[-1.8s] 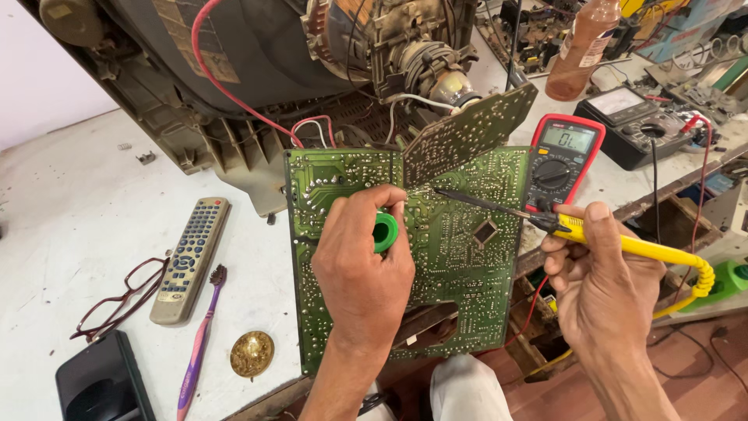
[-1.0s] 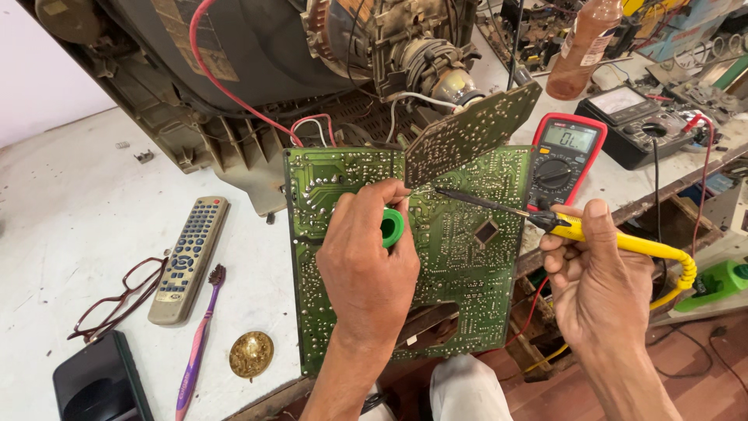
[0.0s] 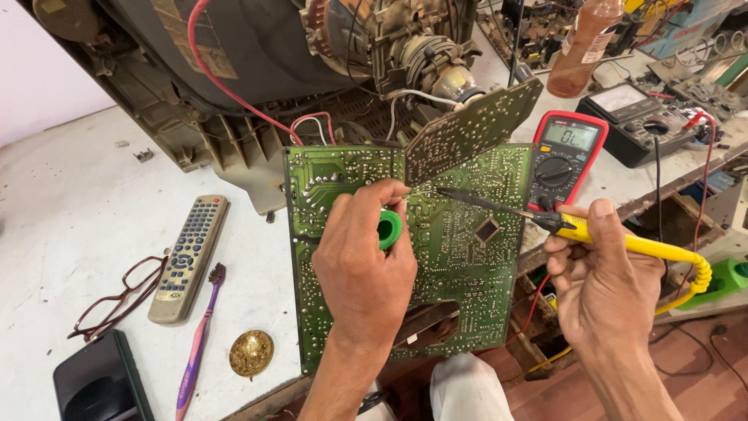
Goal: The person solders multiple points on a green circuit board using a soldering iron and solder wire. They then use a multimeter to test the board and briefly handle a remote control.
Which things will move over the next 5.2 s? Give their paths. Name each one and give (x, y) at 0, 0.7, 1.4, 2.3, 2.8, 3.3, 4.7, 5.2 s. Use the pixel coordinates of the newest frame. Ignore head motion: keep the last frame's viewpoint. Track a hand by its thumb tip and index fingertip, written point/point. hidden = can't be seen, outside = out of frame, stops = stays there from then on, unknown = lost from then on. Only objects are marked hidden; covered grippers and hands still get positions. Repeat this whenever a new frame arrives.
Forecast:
yellow soldering iron: (574, 227) (571, 228) (580, 227) (584, 227) (586, 226) (594, 227) (610, 255) (581, 265)
green spool of solder wire: (388, 228) (394, 228) (385, 231) (385, 230) (386, 229) (380, 232) (275, 323) (337, 279)
left hand: (403, 202)/(396, 188) (407, 201)/(397, 185) (399, 202)/(394, 186) (400, 202)/(395, 184) (399, 203)/(394, 187) (399, 208)/(390, 192) (307, 278)/(282, 278) (366, 245)/(343, 232)
right hand: (607, 206)/(570, 214) (604, 205)/(566, 214) (612, 204)/(578, 215) (618, 204)/(582, 213) (621, 203)/(583, 213) (628, 202)/(589, 213) (634, 246)/(613, 255) (586, 261)/(592, 250)

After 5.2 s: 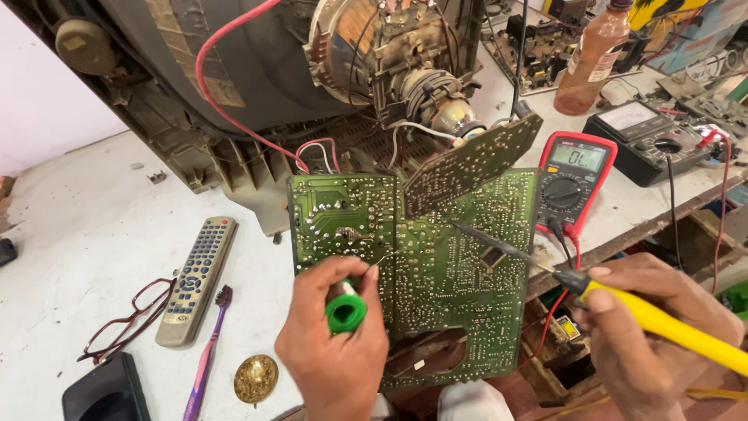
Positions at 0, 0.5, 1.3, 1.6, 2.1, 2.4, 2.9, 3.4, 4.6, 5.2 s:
yellow soldering iron: (595, 291) (580, 296) (568, 290) (569, 289) (583, 287) (586, 286) (584, 284) (585, 283) (586, 276) (585, 276)
green spool of solder wire: (345, 308) (376, 282) (375, 281) (374, 283) (371, 284) (369, 284) (371, 284) (379, 283) (412, 254) (407, 257)
left hand: (373, 273)/(350, 260) (398, 252)/(379, 237) (400, 252)/(377, 234) (396, 252)/(376, 234) (394, 252)/(374, 238) (394, 253)/(371, 236) (393, 253)/(372, 236) (403, 252)/(383, 235) (429, 226)/(409, 205) (426, 226)/(403, 209)
right hand: (599, 288)/(605, 276) (573, 292)/(588, 281) (558, 291)/(572, 276) (557, 291)/(571, 277) (575, 281)/(591, 272) (576, 280)/(592, 271) (575, 280)/(591, 271) (582, 276)/(593, 267) (591, 272)/(595, 263) (587, 272)/(595, 264)

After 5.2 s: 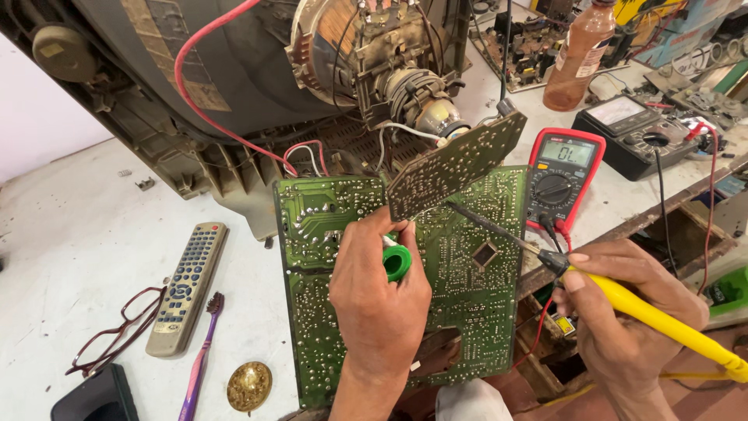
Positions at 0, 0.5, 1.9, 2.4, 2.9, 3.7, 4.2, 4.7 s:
yellow soldering iron: (573, 274) (574, 273) (495, 289) (470, 293) (468, 288) (467, 289) (475, 306) (470, 331)
green spool of solder wire: (395, 260) (394, 262) (225, 238) (242, 254) (265, 252) (275, 254) (208, 244) (239, 251)
left hand: (414, 228)/(390, 211) (411, 233)/(392, 214) (269, 208)/(243, 199) (283, 220)/(254, 213) (297, 220)/(275, 210) (295, 226)/(282, 216) (255, 220)/(223, 208) (281, 236)/(280, 241)
right hand: (575, 270)/(583, 262) (576, 271)/(582, 263) (520, 279)/(509, 283) (483, 287)/(485, 283) (479, 283)/(477, 284) (481, 282)/(480, 283) (496, 292)/(495, 288) (486, 321)/(487, 315)

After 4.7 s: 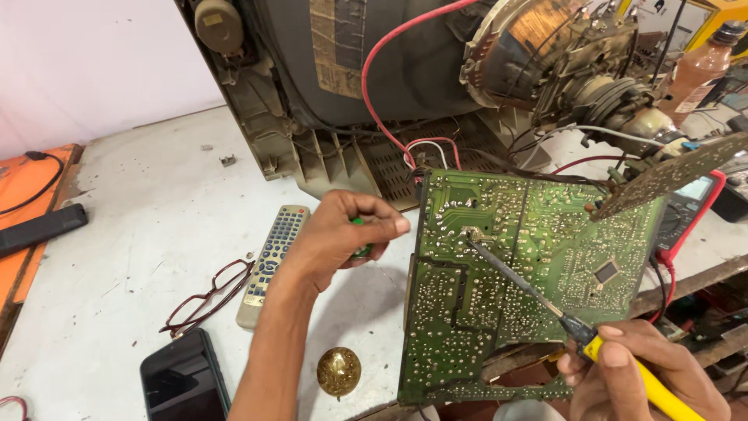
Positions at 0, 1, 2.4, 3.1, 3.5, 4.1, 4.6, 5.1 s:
yellow soldering iron: (594, 346) (557, 336) (559, 338) (554, 335) (552, 340) (547, 341) (538, 343) (548, 337)
green spool of solder wire: (361, 236) (367, 243) (366, 241) (369, 242) (368, 243) (368, 243) (345, 215) (350, 209)
left hand: (406, 227)/(399, 232) (413, 252)/(420, 227) (413, 251)/(420, 225) (414, 254)/(421, 229) (413, 254)/(421, 231) (413, 254)/(421, 232) (387, 234)/(390, 202) (405, 218)/(395, 194)
right hand: (616, 338)/(613, 333) (577, 329)/(568, 331) (583, 333)/(580, 333) (578, 328)/(573, 329) (573, 332)/(570, 332) (565, 333)/(566, 331) (551, 332)/(556, 331) (562, 327)/(566, 327)

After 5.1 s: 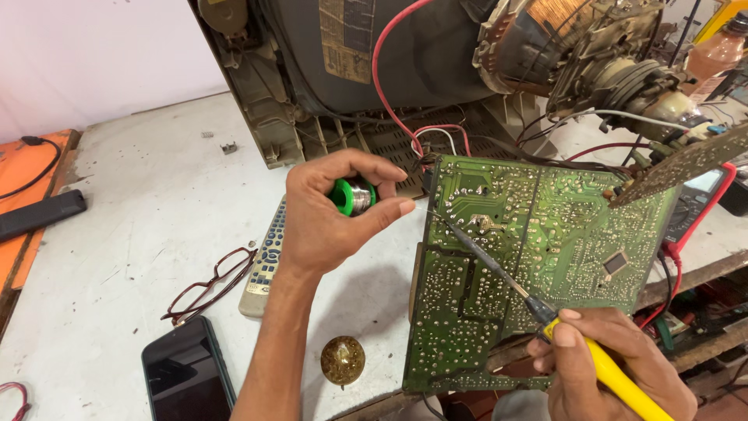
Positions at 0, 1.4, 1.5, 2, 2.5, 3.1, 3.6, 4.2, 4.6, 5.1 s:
yellow soldering iron: (555, 327) (545, 333) (549, 337) (557, 341) (569, 324) (578, 305) (581, 304) (583, 313) (575, 314) (552, 334)
green spool of solder wire: (353, 196) (368, 211) (366, 210) (366, 212) (376, 216) (380, 220) (382, 219) (376, 214) stops
left hand: (410, 205)/(400, 181) (417, 214)/(418, 189) (415, 213)/(415, 187) (416, 212)/(417, 188) (429, 214)/(426, 193) (429, 216)/(429, 198) (432, 218)/(430, 199) (426, 213)/(425, 190) stops
right hand: (570, 317)/(574, 317) (556, 328)/(564, 321) (561, 328)/(572, 321) (574, 331)/(577, 332) (594, 318)/(590, 315) (603, 294)/(585, 293) (610, 290)/(588, 290) (612, 303)/(592, 304) (600, 305)/(585, 308) (569, 333)/(576, 324)

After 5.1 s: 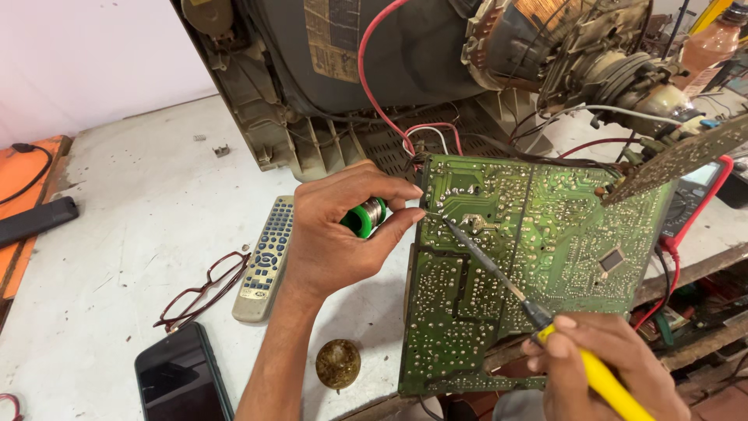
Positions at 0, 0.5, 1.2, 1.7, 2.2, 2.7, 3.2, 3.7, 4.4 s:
yellow soldering iron: (548, 332) (568, 343) (539, 336) (563, 323) (575, 347) (614, 368) (615, 369) (551, 321) (532, 296)
green spool of solder wire: (365, 216) (362, 214) (359, 216) (356, 215) (331, 203) (320, 201) (317, 201) (336, 216) (332, 214)
left hand: (419, 215)/(414, 192) (417, 212)/(408, 189) (414, 211)/(404, 195) (411, 202)/(398, 188) (385, 175)/(368, 168) (379, 179)/(355, 174) (370, 178)/(354, 180) (389, 191)/(375, 187) (384, 189)/(374, 185)
right hand: (565, 331)/(572, 322) (574, 354)/(588, 337) (544, 336)/(552, 326) (592, 324)/(585, 317) (597, 342)/(585, 327) (630, 351)/(614, 356) (633, 362)/(621, 352) (561, 319)/(583, 300) (530, 306)/(546, 288)

